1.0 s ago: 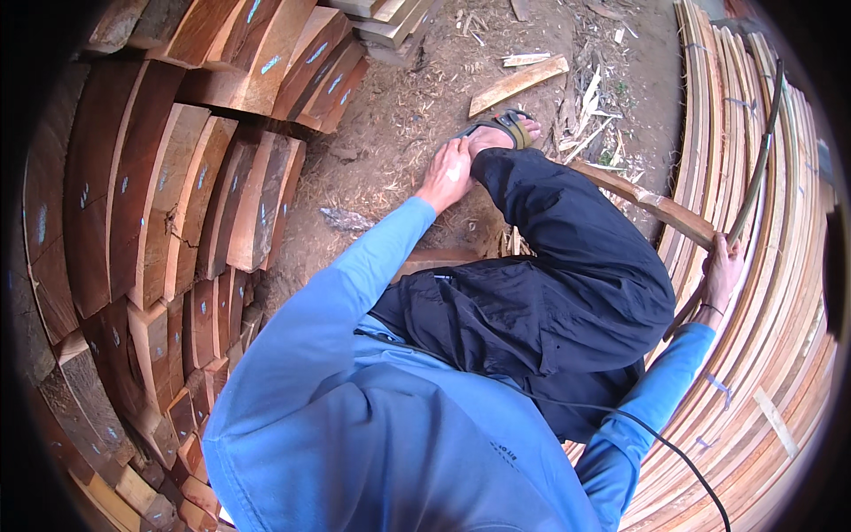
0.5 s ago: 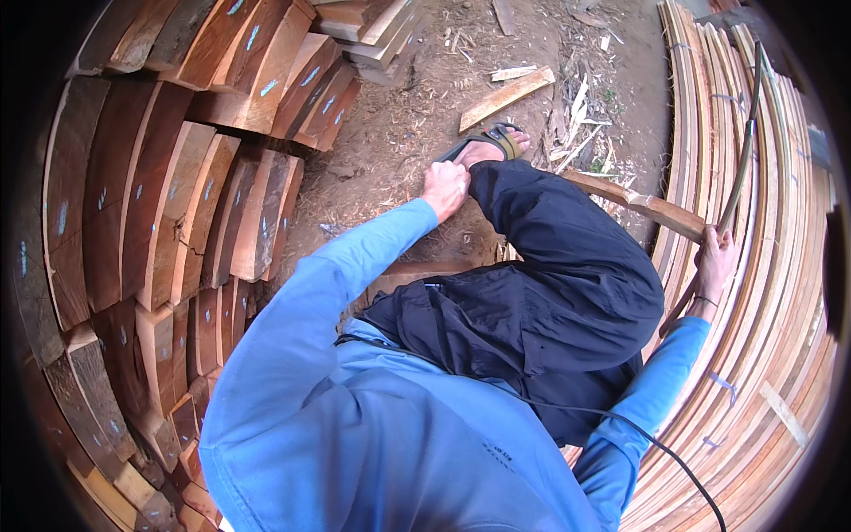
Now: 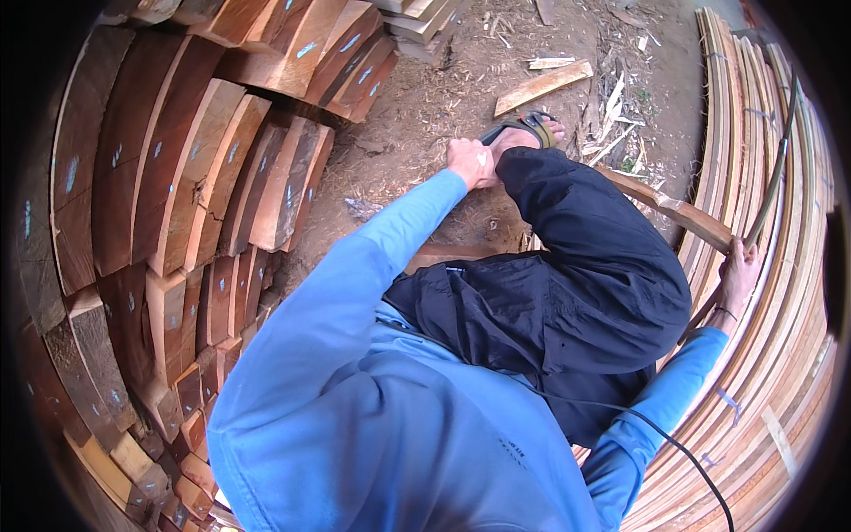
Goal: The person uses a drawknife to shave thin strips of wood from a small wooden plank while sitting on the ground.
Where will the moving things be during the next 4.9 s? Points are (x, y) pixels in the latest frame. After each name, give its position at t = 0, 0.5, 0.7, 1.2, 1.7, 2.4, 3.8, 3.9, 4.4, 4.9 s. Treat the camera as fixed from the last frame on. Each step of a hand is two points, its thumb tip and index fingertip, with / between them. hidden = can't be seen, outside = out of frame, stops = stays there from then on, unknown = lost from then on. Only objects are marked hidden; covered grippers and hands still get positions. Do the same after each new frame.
small wooden plank: (665, 206) (666, 210) (665, 206) (665, 206) (671, 210) (675, 210) (668, 206) (670, 207) (678, 212) (679, 216)
long-handled knife: (761, 219) (759, 224) (758, 227) (756, 232) (757, 233) (756, 226) (741, 219) (742, 219) (740, 219) (730, 217)
left hand: (492, 171)/(482, 162) (499, 177)/(484, 165) (498, 176)/(489, 155) (494, 173)/(492, 151) (485, 180)/(487, 150) (502, 185)/(497, 176) (505, 192)/(487, 135) (506, 188)/(487, 131) (496, 186)/(493, 139) (528, 90)/(547, 68)
right hand: (738, 237)/(738, 241) (738, 240)/(737, 244) (739, 237)/(737, 241) (739, 239)/(738, 243) (739, 241)/(738, 245) (739, 233)/(738, 234) (723, 224)/(726, 227) (724, 222)/(726, 225) stops

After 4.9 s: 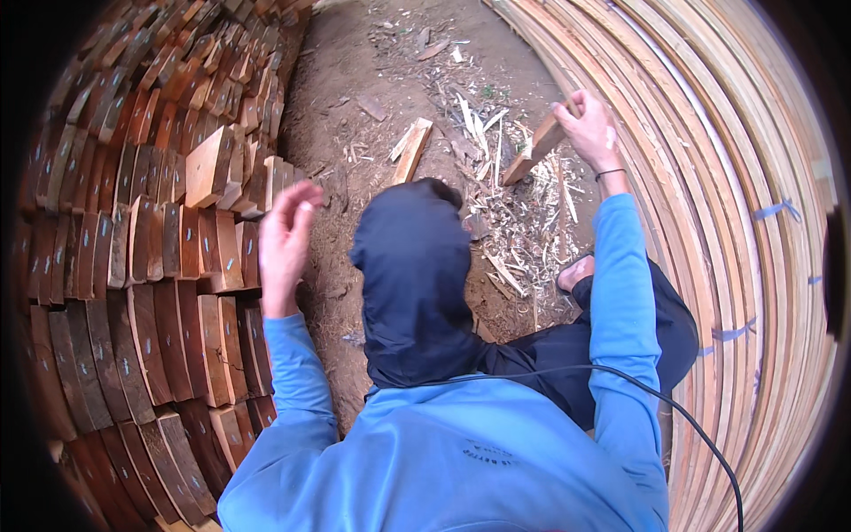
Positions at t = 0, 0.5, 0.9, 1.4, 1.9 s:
small wooden plank: (535, 148) (548, 157) (532, 151) (498, 128) (491, 128)
long-handled knife: (568, 96) (561, 87) (566, 102) (527, 245) (506, 234)
left hand: (312, 206)/(315, 186) (552, 166)/(544, 111) (540, 127)/(543, 102) (467, 59)/(475, 69) (460, 75)/(470, 80)
right hand: (558, 106)/(571, 109) (550, 124)/(570, 127) (562, 137)/(569, 135) (520, 261)/(513, 267) (508, 244)/(505, 251)

